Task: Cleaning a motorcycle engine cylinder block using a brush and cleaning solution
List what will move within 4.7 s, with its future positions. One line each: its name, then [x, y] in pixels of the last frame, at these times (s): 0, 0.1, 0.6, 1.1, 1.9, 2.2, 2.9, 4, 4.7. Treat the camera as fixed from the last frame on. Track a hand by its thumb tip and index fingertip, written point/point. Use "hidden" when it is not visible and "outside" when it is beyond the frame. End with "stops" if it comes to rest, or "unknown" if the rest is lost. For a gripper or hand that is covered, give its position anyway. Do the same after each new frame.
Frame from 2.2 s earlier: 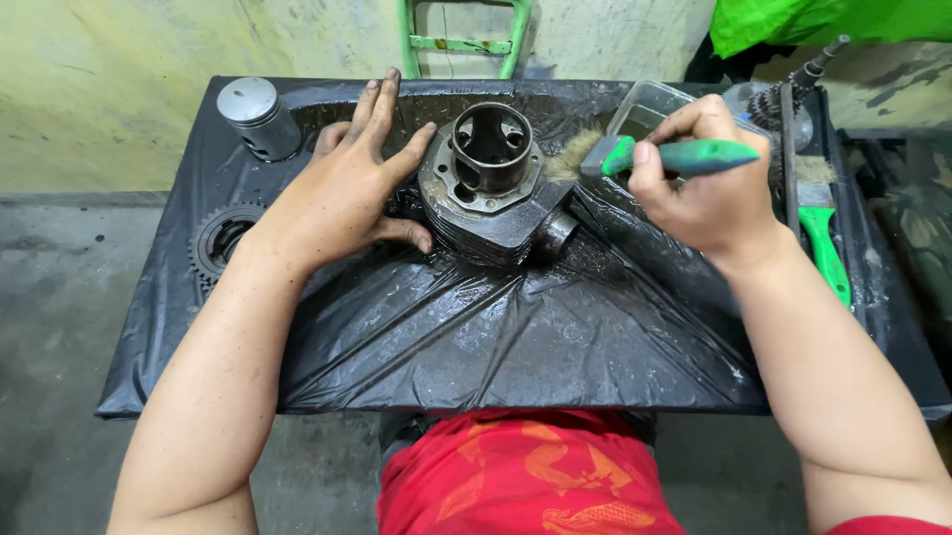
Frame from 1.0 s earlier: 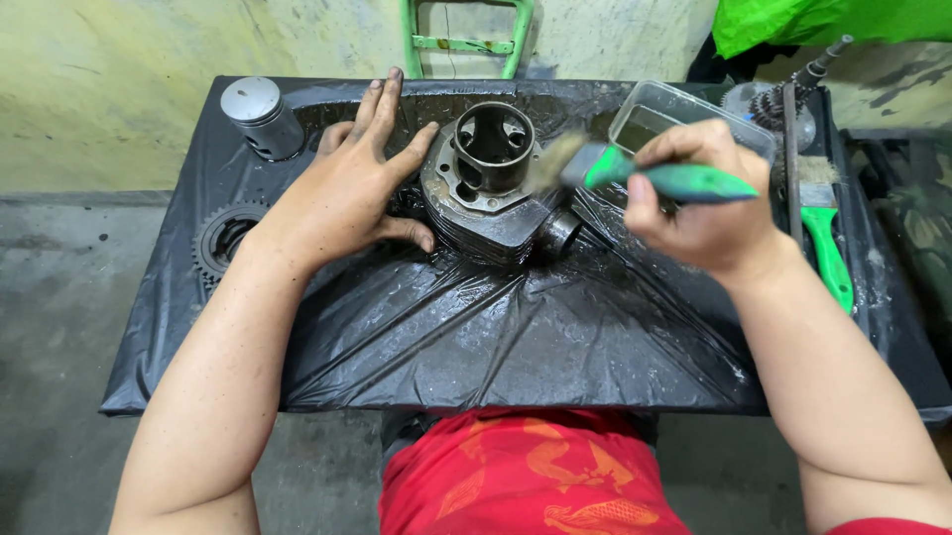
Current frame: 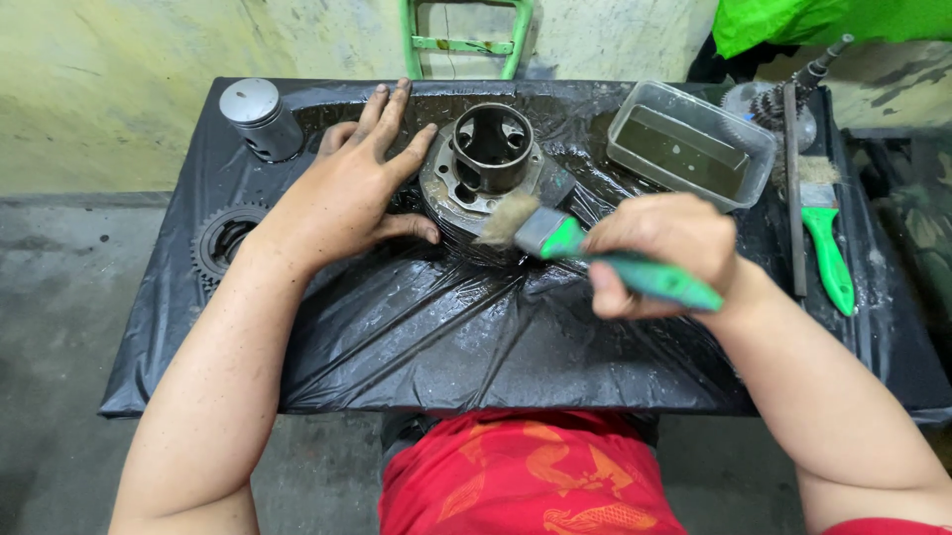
green-handled paintbrush: [598, 254] [625, 220] [613, 217] [633, 234] [640, 238] [645, 145] [597, 305] [594, 309] [660, 209]
right hand: [593, 264]/[586, 246] [620, 221]/[613, 206] [604, 223]/[606, 200] [616, 244]/[631, 224] [621, 243]/[641, 226] [641, 131]/[656, 134] [577, 323]/[587, 303] [575, 332]/[577, 306] [653, 200]/[669, 178]

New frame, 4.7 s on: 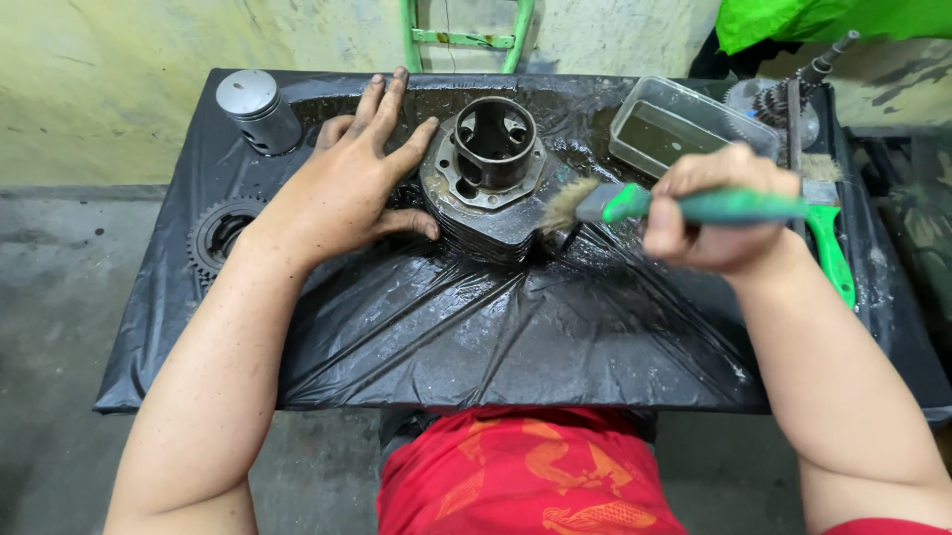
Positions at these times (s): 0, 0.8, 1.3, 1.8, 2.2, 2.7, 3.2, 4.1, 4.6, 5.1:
green-handled paintbrush: [663, 205] [682, 159] [655, 235] [522, 305] [515, 298] [516, 290] [520, 285] [644, 202] [621, 233] [602, 259]
right hand: [656, 196]/[673, 174] [681, 154]/[687, 142] [634, 267]/[657, 224] [522, 347]/[528, 319] [515, 328]/[514, 304] [515, 312]/[517, 294] [519, 304]/[521, 291] [631, 192]/[646, 187] [611, 251]/[624, 219] [593, 282]/[596, 253]

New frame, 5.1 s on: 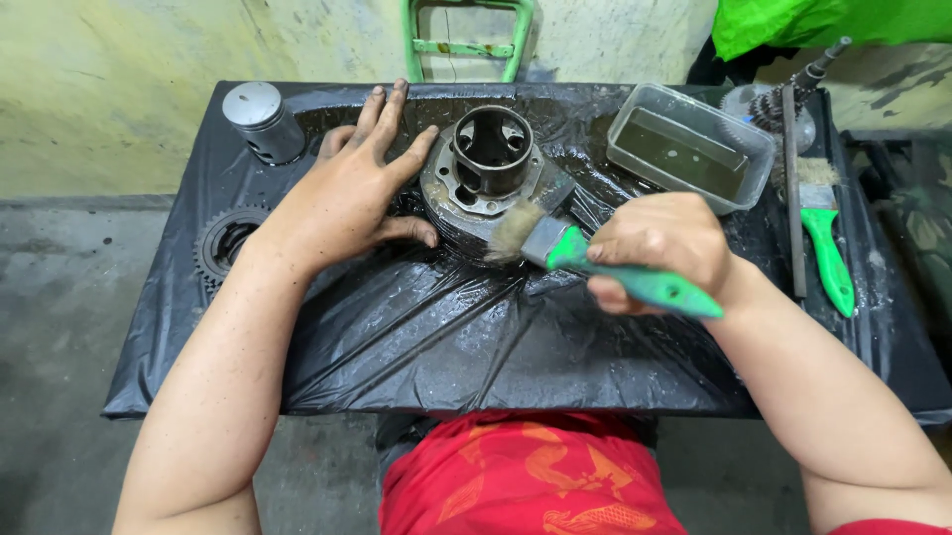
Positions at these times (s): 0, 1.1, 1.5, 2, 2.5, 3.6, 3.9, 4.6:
green-handled paintbrush: [599, 263] [608, 254] [636, 164] [566, 283] [524, 261] [628, 195] [644, 146] [656, 115]
left hand: [436, 245]/[434, 127] [437, 245]/[434, 126] [437, 245]/[433, 127] [437, 245]/[434, 128] [429, 237]/[434, 127] stops
right hand: [591, 286]/[593, 258] [598, 262]/[601, 249] [627, 161]/[644, 149] [553, 309]/[561, 275] [512, 293]/[511, 255] [624, 198]/[622, 190] [635, 133]/[641, 138] [653, 99]/[662, 96]

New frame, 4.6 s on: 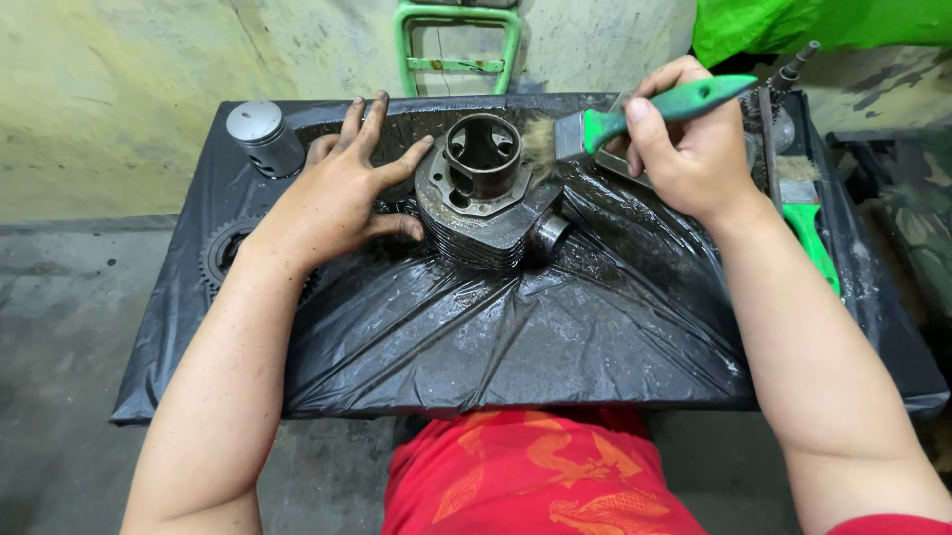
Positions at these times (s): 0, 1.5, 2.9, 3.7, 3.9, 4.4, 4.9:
green-handled paintbrush: [635, 117] [627, 181] [609, 207] [615, 192] [591, 246] [607, 226] [617, 235]
right hand: [631, 102]/[640, 100] [623, 157]/[650, 171] [581, 197]/[609, 196] [607, 172]/[630, 190] [578, 234]/[608, 252] [602, 206]/[624, 227] [604, 215]/[628, 233]

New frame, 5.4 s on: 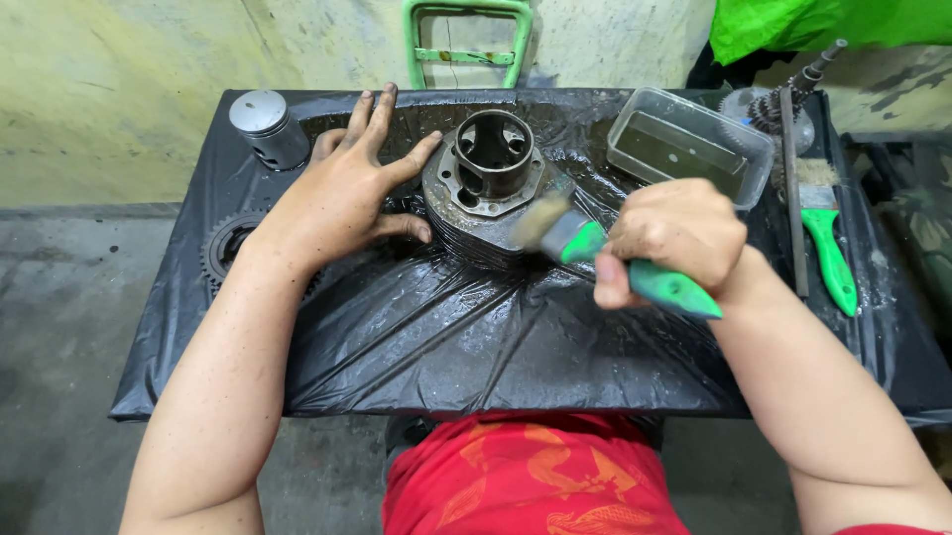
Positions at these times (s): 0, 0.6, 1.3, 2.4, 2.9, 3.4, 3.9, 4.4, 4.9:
green-handled paintbrush: [613, 259] [544, 264] [493, 231] [635, 139] [617, 178] [622, 169] [601, 255] stops
right hand: [598, 247]/[617, 259] [530, 299]/[546, 265] [486, 262]/[486, 228] [624, 124]/[626, 133] [612, 164]/[613, 168] [615, 162]/[618, 157] [584, 242]/[601, 249] [575, 258]/[586, 252] [570, 266]/[586, 252]

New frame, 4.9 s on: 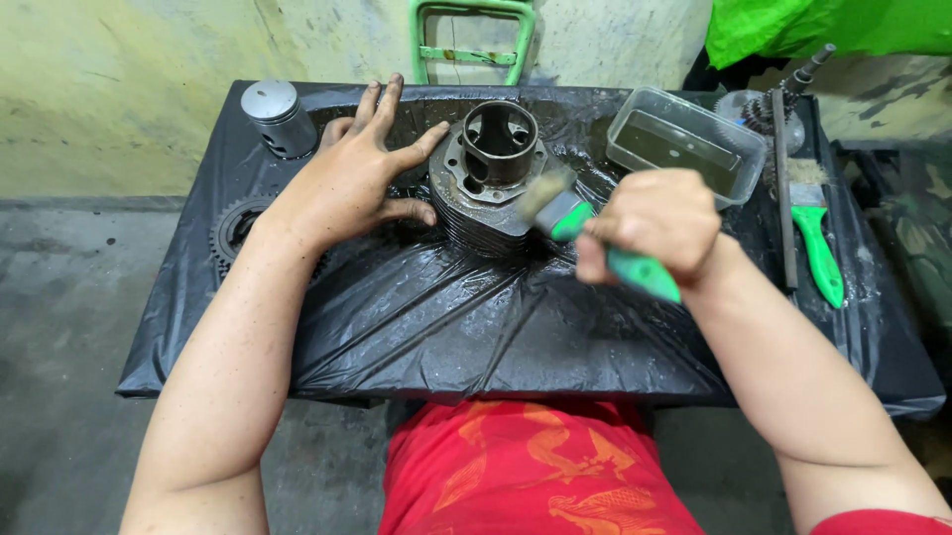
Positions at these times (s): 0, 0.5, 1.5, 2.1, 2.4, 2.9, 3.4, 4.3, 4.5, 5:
green-handled paintbrush: [598, 238] [620, 189] [512, 233] [547, 202] [656, 137] [660, 113] [664, 99] [658, 102] [649, 125] [605, 175]
right hand: [575, 244]/[589, 234] [611, 174]/[632, 195] [492, 243]/[502, 226] [529, 214]/[527, 205] [650, 132]/[642, 135] [649, 88]/[649, 105] [662, 72]/[668, 92] [662, 70]/[659, 92] [648, 92]/[652, 118] [592, 151]/[601, 167]

